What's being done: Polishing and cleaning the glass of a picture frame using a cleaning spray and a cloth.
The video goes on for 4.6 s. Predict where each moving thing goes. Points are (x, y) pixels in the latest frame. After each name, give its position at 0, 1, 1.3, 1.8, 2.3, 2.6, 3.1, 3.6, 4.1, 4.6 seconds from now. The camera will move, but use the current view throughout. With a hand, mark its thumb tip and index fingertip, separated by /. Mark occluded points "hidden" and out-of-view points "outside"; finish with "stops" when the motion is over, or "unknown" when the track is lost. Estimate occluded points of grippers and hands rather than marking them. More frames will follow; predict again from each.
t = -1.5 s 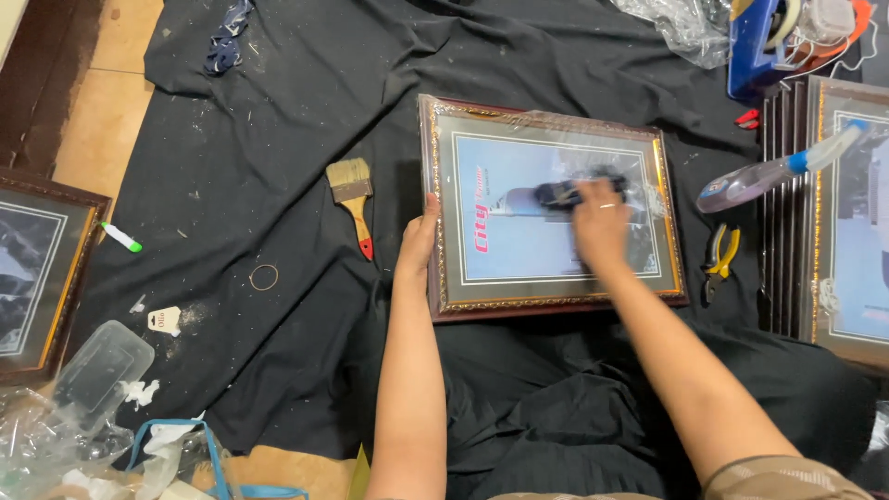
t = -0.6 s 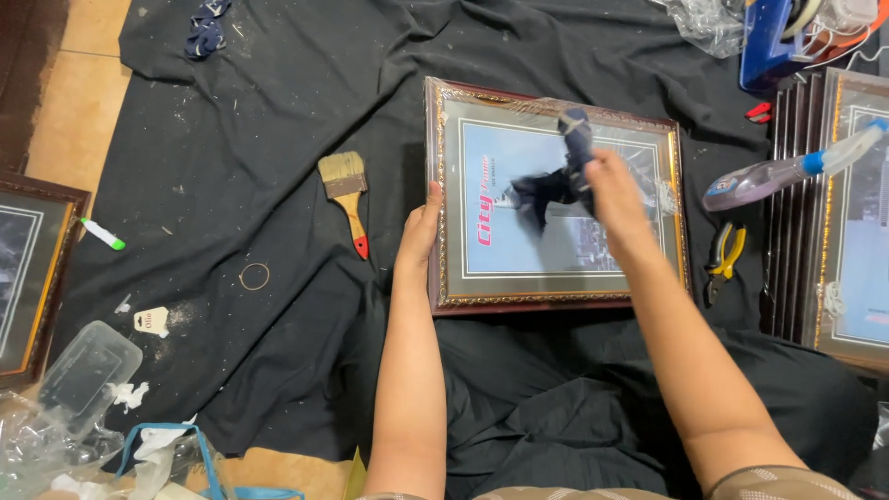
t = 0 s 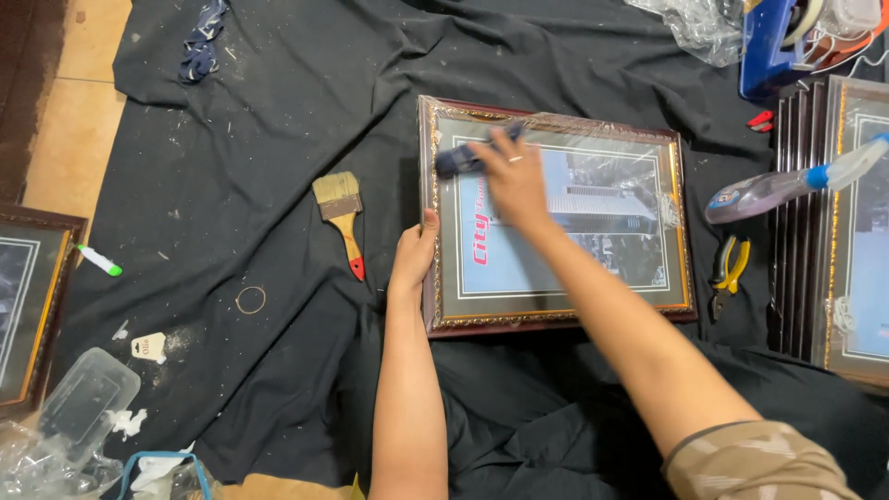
brown and gold picture frame with City Tower print: (556, 217) (557, 217) (555, 219) (553, 228) (552, 231) (555, 234) (548, 226) (549, 216) (551, 218) (561, 217)
dark blue wiping cloth: (475, 151) (547, 168) (665, 205) (476, 248) (633, 250) (456, 298) (412, 211) (428, 220) (435, 99) (646, 141)
left hand: (433, 207)/(449, 236) (434, 203)/(448, 236) (434, 200)/(447, 230) (427, 204)/(449, 234) (406, 207)/(443, 210) (385, 207)/(432, 182) (365, 223)/(425, 192) (365, 219)/(428, 184) (448, 222)/(436, 179) (455, 223)/(427, 180)
right hand: (493, 166)/(470, 142) (556, 209)/(539, 184) (655, 227)/(658, 209) (488, 285)/(462, 262) (622, 277)/(618, 255) (461, 344)/(450, 317) (419, 244)/(402, 218) (439, 248)/(417, 225) (449, 113)/(436, 87) (657, 165)/(649, 133)

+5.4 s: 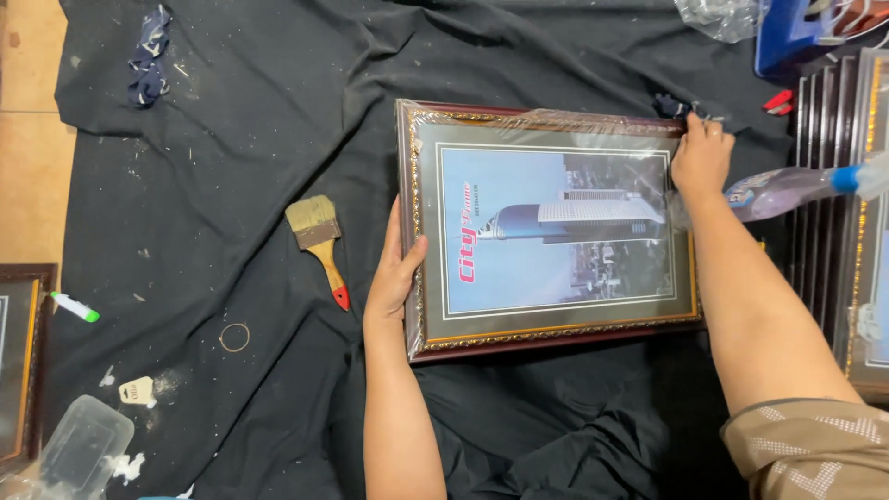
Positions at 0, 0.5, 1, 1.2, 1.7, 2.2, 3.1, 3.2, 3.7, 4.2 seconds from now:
brown and gold picture frame with City Tower print: (551, 228) (544, 241) (547, 244) (546, 249) (544, 253) (549, 249) (548, 261) (547, 266) (540, 239) (535, 257)
dark blue wiping cloth: (678, 108) (698, 210) (607, 270) (468, 292) (674, 234) (480, 211) (516, 296) (588, 258) (697, 306) (680, 330)
left hand: (427, 240)/(406, 199) (428, 240)/(401, 198) (424, 237)/(417, 211) (417, 237)/(413, 212) (419, 247)/(408, 217) (414, 240)/(409, 215) (422, 273)/(399, 226) (431, 282)/(402, 229) (429, 292)/(398, 239) (358, 281)/(357, 252)
right hand: (688, 137)/(690, 113) (691, 240)/(701, 223) (611, 297)/(602, 278) (483, 326)/(461, 305) (649, 251)/(664, 238) (489, 222)/(472, 209) (534, 322)/(506, 308) (601, 297)/(588, 276) (695, 273)/(688, 302) (725, 284)/(696, 276)

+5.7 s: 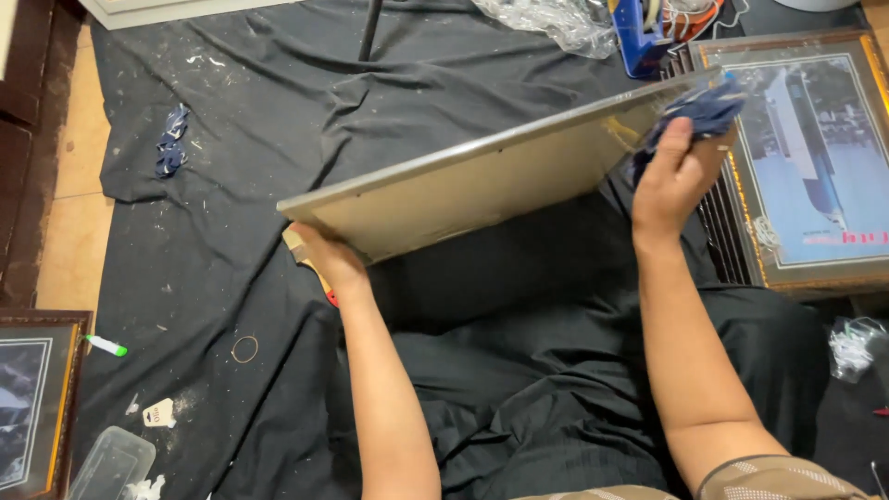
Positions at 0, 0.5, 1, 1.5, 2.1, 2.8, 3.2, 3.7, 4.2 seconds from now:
brown and gold picture frame with City Tower print: (497, 174) (510, 166) (490, 164) (487, 161) (472, 160) (479, 157) (482, 158) (492, 155) (489, 160)
dark blue wiping cloth: (694, 118) (335, 173) (481, 120) (391, 150) (642, 99) (644, 121) (641, 119) (398, 105) (419, 111)
left hand: (294, 232)/(313, 206) (306, 214)/(325, 202) (303, 212)/(320, 205) (288, 209)/(302, 201) (279, 206)/(293, 195) (280, 201)/(316, 209) (292, 207)/(305, 198) (295, 205)/(321, 193) (297, 207)/(322, 191)
right hand: (681, 127)/(688, 104) (319, 193)/(299, 169) (486, 119)/(495, 113) (395, 159)/(381, 146) (643, 94)/(658, 95) (636, 122)/(639, 111) (670, 107)/(675, 105) (391, 149)/(377, 121) (415, 134)/(390, 124)

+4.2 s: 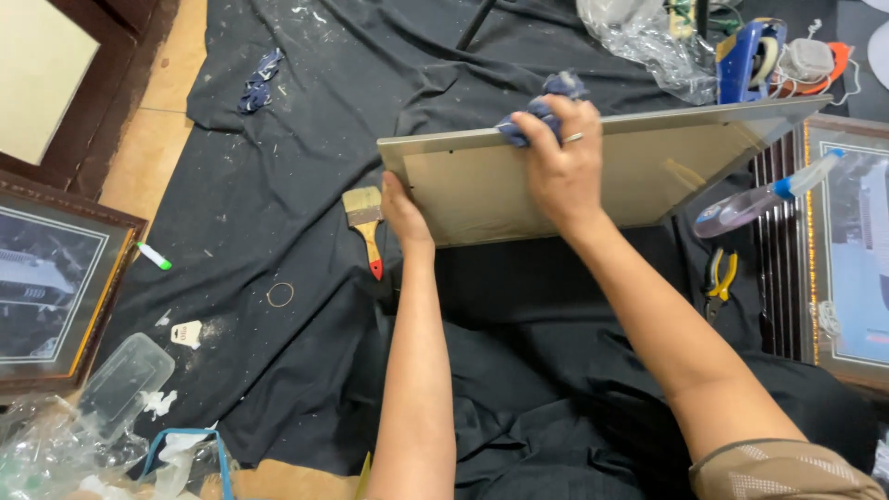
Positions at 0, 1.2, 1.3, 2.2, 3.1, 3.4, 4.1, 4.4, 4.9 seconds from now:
brown and gold picture frame with City Tower print: (583, 174) (575, 161) (576, 162) (575, 165) (540, 182) (539, 210) (547, 228) stops
dark blue wiping cloth: (545, 108) (454, 251) (457, 253) (483, 194) (685, 188) (677, 223) (594, 209) (479, 234) (553, 209)
left hand: (386, 173)/(410, 164) (378, 177)/(414, 192) (384, 176)/(417, 190) (377, 175)/(408, 175) (393, 212)/(396, 208) (420, 219)/(407, 212) (441, 219)/(419, 216) (439, 213)/(424, 216) (440, 212)/(426, 217)
right hand: (532, 130)/(513, 114) (460, 269)/(444, 262) (464, 270)/(449, 262) (506, 205)/(490, 189) (689, 175)/(694, 173) (676, 218)/(690, 213) (574, 233)/(580, 213) (494, 254)/(485, 235) (534, 232)/(545, 214)

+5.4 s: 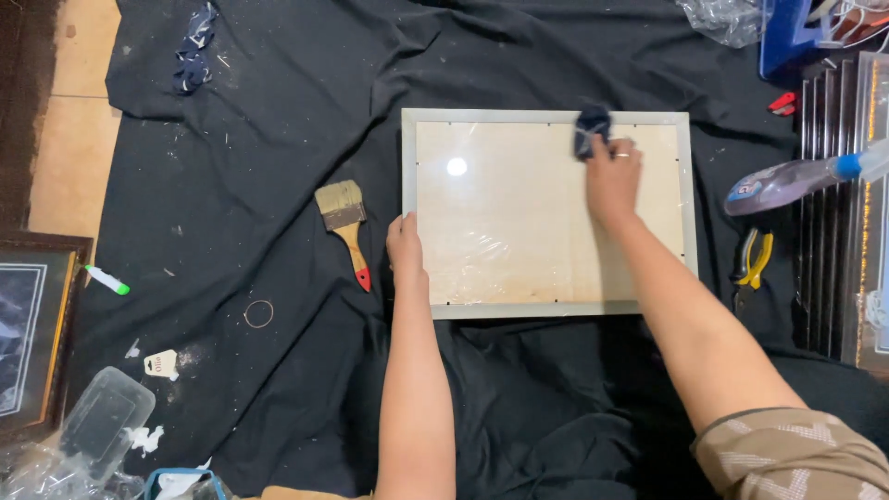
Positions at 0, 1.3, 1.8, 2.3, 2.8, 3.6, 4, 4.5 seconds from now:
brown and gold picture frame with City Tower print: (550, 212) (539, 216) (537, 209) (558, 199) (657, 245) (647, 270) (624, 264) (628, 266)
dark blue wiping cloth: (592, 132) (618, 219) hidden hidden hidden hidden hidden hidden
left hand: (409, 210)/(403, 214) (406, 212)/(398, 218) (377, 219)/(375, 219) (370, 289)/(375, 295) (558, 348)/(554, 353) (620, 425)/(603, 367) (524, 183)/(499, 189) (503, 205)/(494, 211)
right hand: (590, 162)/(593, 137) (634, 245)/(633, 225) (732, 191)/(720, 185) (826, 134)/(769, 118) outside/(792, 131) (745, 320)/(733, 299) (746, 330)/(734, 302) (764, 348)/(762, 305)

